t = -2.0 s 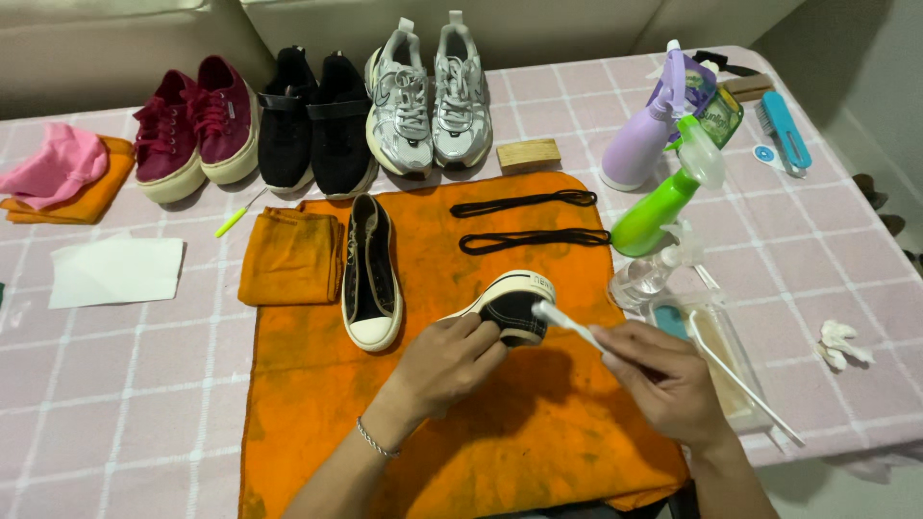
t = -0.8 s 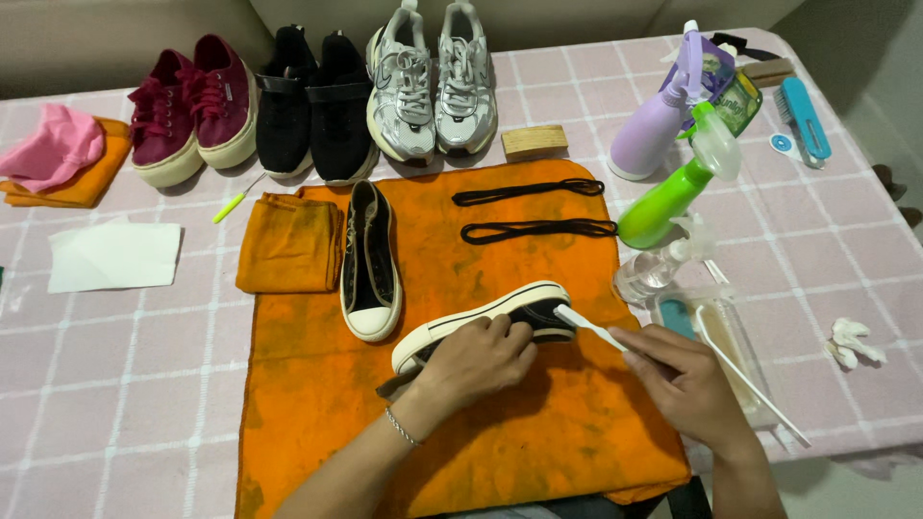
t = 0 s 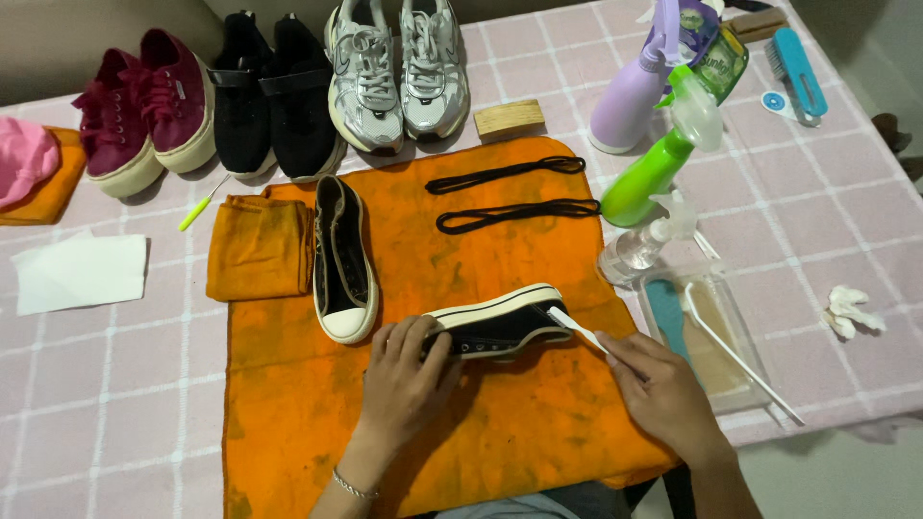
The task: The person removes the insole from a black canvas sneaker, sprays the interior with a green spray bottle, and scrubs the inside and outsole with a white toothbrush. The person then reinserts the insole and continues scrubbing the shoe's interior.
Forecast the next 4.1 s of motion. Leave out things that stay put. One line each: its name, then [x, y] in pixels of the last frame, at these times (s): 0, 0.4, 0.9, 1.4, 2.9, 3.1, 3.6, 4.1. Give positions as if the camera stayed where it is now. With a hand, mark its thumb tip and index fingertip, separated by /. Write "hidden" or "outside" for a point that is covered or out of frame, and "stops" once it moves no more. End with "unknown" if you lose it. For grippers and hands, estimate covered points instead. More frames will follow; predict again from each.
white toothbrush: [586, 334] [584, 332] [452, 370] [458, 375] [584, 309] [561, 315] [595, 316] [590, 317]
left hand: [459, 350]/[446, 339] [422, 351]/[417, 349] [423, 351]/[408, 352] [428, 353]/[411, 359] stops
right hand: [612, 361]/[596, 333] [606, 365]/[597, 330] [482, 411]/[466, 370] [482, 413]/[469, 375] [597, 347]/[595, 311] [580, 352]/[571, 316] [610, 342]/[603, 314] [606, 348]/[597, 314]

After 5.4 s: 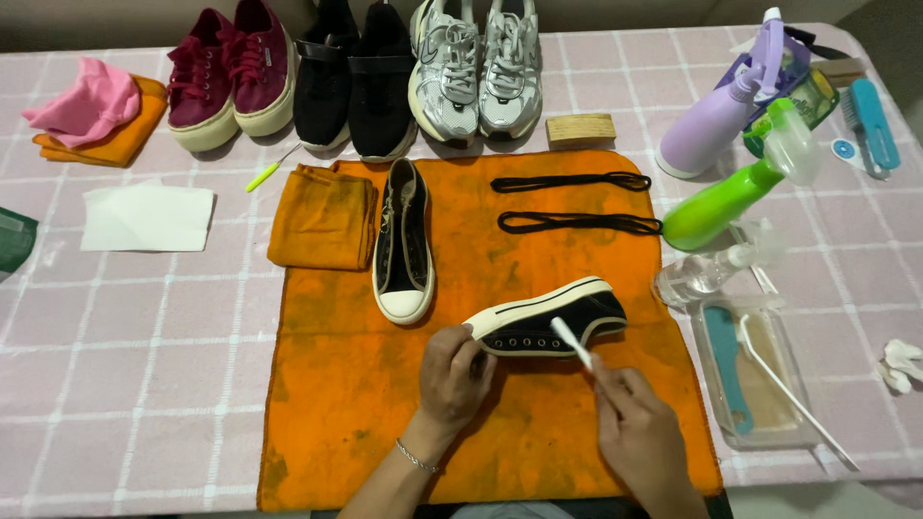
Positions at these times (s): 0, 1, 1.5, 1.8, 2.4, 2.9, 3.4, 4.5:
white toothbrush: [580, 350] [514, 378] [537, 365] [535, 361] [620, 331] [644, 325] [624, 327] [589, 349]
right hand: [601, 394]/[591, 353] [541, 409]/[526, 377] [585, 392]/[547, 366] [584, 387]/[543, 361] [640, 373]/[630, 335] [660, 367]/[654, 328] [642, 365]/[635, 327] [608, 388]/[600, 351]

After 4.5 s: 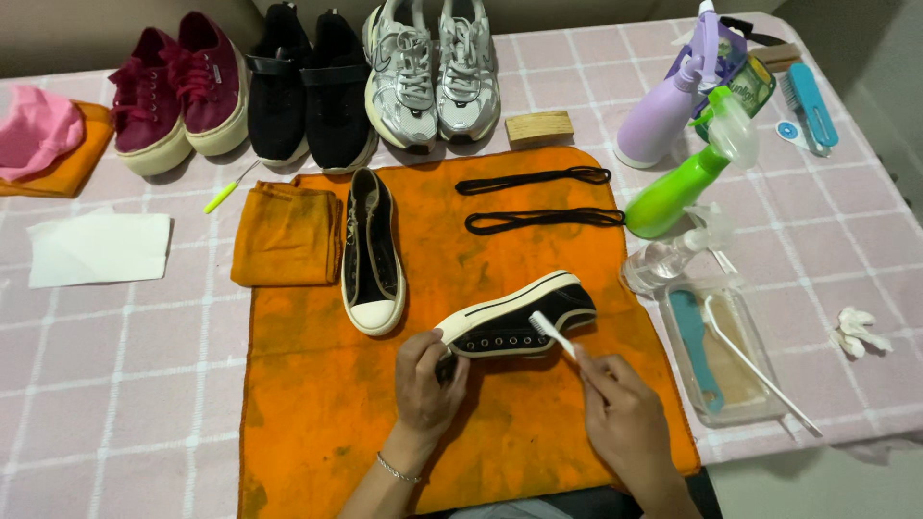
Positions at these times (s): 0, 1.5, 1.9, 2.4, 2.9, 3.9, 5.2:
white toothbrush: [564, 343] [502, 353] [502, 345] [479, 361] [492, 347] [504, 345] [528, 338]
left hand: [460, 350]/[443, 344] [461, 350]/[442, 342] [459, 353]/[432, 351] [463, 356]/[421, 350] stops
right hand: [585, 379]/[574, 343] [533, 388]/[516, 353] [531, 379]/[512, 342] [512, 391]/[488, 359] [530, 383]/[500, 345] [536, 380]/[516, 343] [557, 374]/[537, 338]

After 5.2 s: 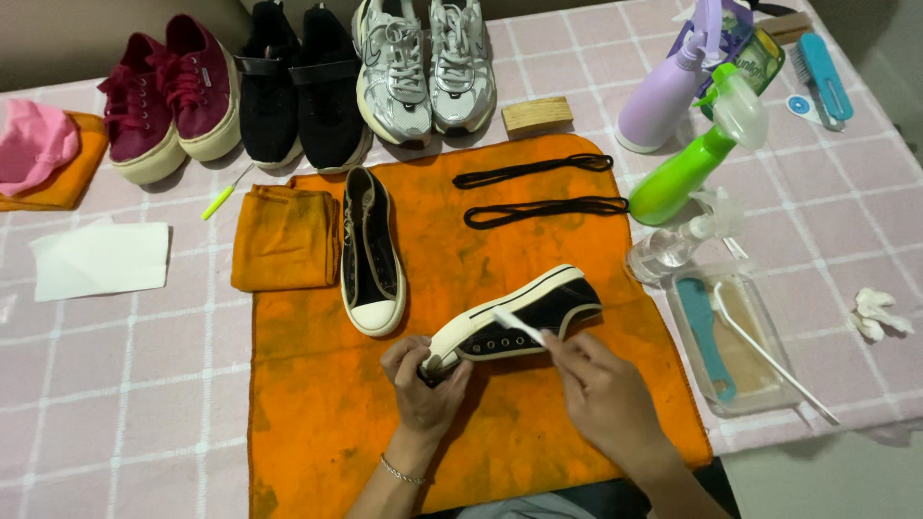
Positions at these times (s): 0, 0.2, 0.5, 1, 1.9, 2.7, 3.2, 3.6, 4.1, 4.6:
white toothbrush: [531, 332] [532, 323] [590, 299] [533, 320] [576, 298] [618, 295] [611, 291] [622, 297] [624, 302] [602, 314]
right hand: [562, 367]/[541, 332] [560, 360]/[543, 324] [615, 337]/[597, 299] [564, 351]/[545, 320] [608, 335]/[588, 301] [641, 322]/[629, 297] [632, 321]/[621, 292] [643, 325]/[634, 302] [646, 335]/[634, 305] [625, 348]/[613, 314]

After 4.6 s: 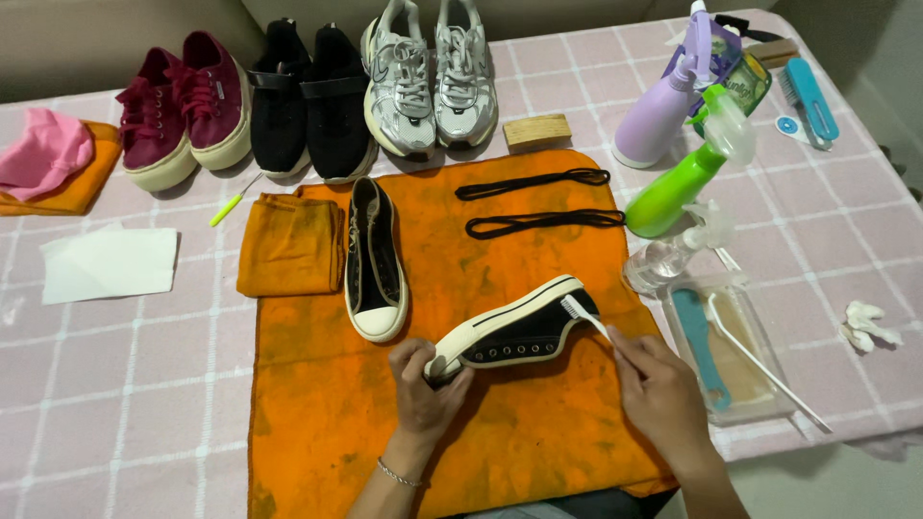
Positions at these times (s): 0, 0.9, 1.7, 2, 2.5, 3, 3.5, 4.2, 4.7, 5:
black canvas sneaker with white toe cap: [513, 327] [505, 316] [503, 301] [502, 300] [495, 305] [494, 308] [500, 308] [513, 336] [532, 334] [536, 336]
white toothbrush: [597, 324] [599, 318] [548, 303] [544, 312] [519, 318] [522, 300] [534, 309] [529, 286] [513, 267] [585, 274]
left hand: [461, 360]/[432, 351] [454, 342]/[424, 327] [460, 305]/[447, 309] [453, 299]/[446, 308] [429, 352]/[420, 346] [426, 332]/[436, 307] [474, 323]/[478, 317] [523, 353]/[521, 350] [529, 298]/[544, 299] [547, 301]/[542, 316]
right hand: [620, 358]/[608, 325] [621, 354]/[611, 321] [572, 334]/[559, 306] [566, 337]/[552, 311] [537, 345]/[526, 316] [525, 318]/[522, 305] [531, 324]/[530, 317] [518, 305]/[515, 302] [512, 284]/[502, 274] [581, 297]/[566, 285]

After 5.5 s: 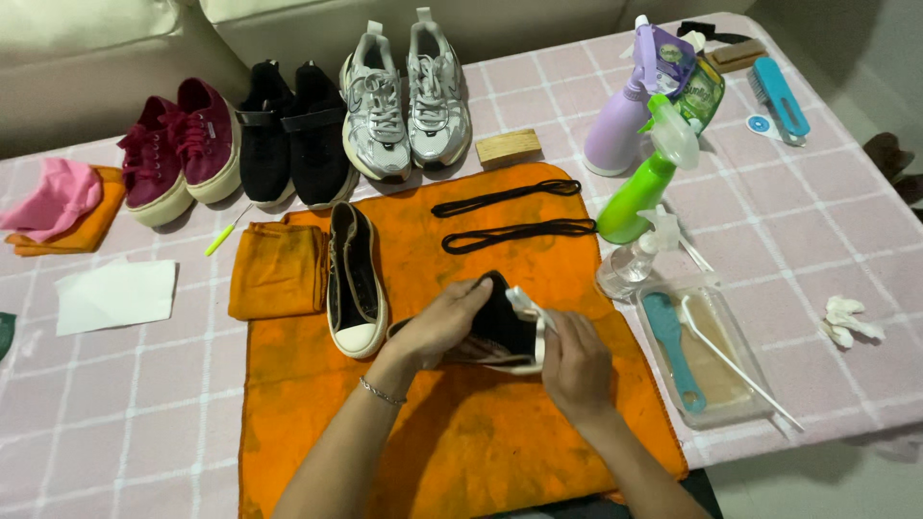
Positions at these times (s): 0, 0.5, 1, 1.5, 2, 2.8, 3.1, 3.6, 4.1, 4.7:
black canvas sneaker with white toe cap: [487, 332] [460, 295] [460, 305] [455, 310] stops
white toothbrush: [538, 311] [508, 249] [519, 283] [515, 296] [483, 321] [520, 286] [462, 340] [492, 295] [464, 309] [511, 286]
left hand: [500, 288]/[519, 301] [451, 266]/[456, 272] [450, 278]/[457, 284] [435, 288]/[451, 292] [427, 283]/[441, 294] [430, 276]/[450, 288] [429, 277]/[448, 288] [425, 281]/[448, 288] [425, 286]/[444, 294] [418, 286]/[440, 287]
right hand: [551, 327]/[541, 314] [519, 268]/[509, 262] [541, 314]/[525, 282] [543, 326]/[522, 298] [508, 358]/[488, 322] [544, 323]/[525, 292] [490, 362]/[468, 345] [519, 325]/[502, 305] [494, 335]/[473, 315] [537, 320]/[521, 288]

